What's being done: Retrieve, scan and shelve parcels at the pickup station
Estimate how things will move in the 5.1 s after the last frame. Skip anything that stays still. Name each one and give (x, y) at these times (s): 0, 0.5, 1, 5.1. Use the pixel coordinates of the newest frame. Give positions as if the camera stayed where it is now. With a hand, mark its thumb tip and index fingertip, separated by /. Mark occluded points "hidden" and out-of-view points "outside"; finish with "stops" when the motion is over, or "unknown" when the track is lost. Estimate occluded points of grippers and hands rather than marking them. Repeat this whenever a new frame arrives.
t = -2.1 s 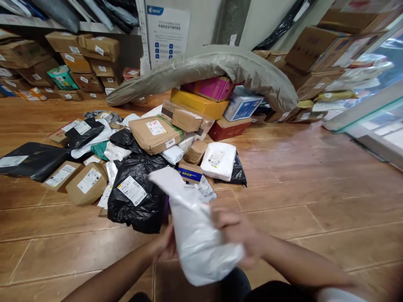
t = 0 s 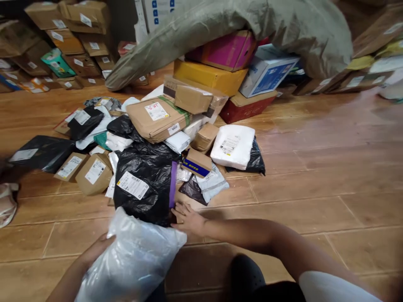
white plastic mailer bag: (132, 260) (118, 265) (117, 258) (134, 248)
large black plastic mailer bag: (144, 185) (140, 186) (142, 204) (198, 213)
right hand: (181, 228)/(175, 226) (148, 194)/(151, 185) (154, 205)/(154, 201) (165, 172)/(162, 166)

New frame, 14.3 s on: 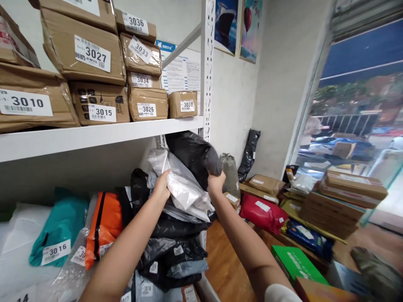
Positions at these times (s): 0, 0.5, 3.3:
white plastic mailer bag: (179, 185) (179, 179) (171, 196)
large black plastic mailer bag: (195, 156) (245, 195) (110, 208)
left hand: (170, 171)/(172, 172) (187, 195)/(189, 196) (169, 265)/(169, 237)
right hand: (209, 167)/(208, 166) (247, 209)/(264, 210) (127, 225)/(122, 223)

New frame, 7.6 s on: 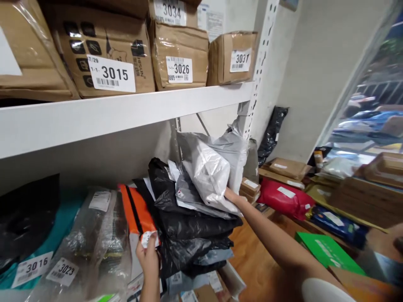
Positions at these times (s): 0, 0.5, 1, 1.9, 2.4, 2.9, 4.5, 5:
white plastic mailer bag: hidden hidden (169, 186) (187, 208) (184, 202) (187, 199) (198, 174) (222, 182)
orange mailer bag with black stripe: hidden hidden (56, 234) (55, 246) stops

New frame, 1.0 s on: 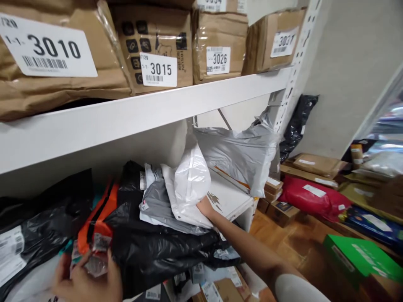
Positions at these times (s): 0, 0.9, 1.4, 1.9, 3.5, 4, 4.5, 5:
white plastic mailer bag: (190, 180) (212, 201) (209, 196) (211, 192) (227, 168) (255, 175) (219, 189) (209, 193)
orange mailer bag with black stripe: (99, 218) (99, 228) stops
left hand: (116, 242)/(94, 240) (187, 206)/(186, 188) (216, 179)/(192, 163) (218, 173)/(192, 167) (203, 171)/(185, 154) (238, 166)/(216, 139) (193, 193)/(193, 194) (188, 196)/(188, 199)
right hand: (191, 198)/(190, 189) (215, 175)/(211, 168) (216, 170)/(212, 168) (213, 192)/(218, 177) (245, 163)/(235, 154) (266, 134)/(260, 135) (228, 212)/(220, 202) (226, 194)/(229, 185)

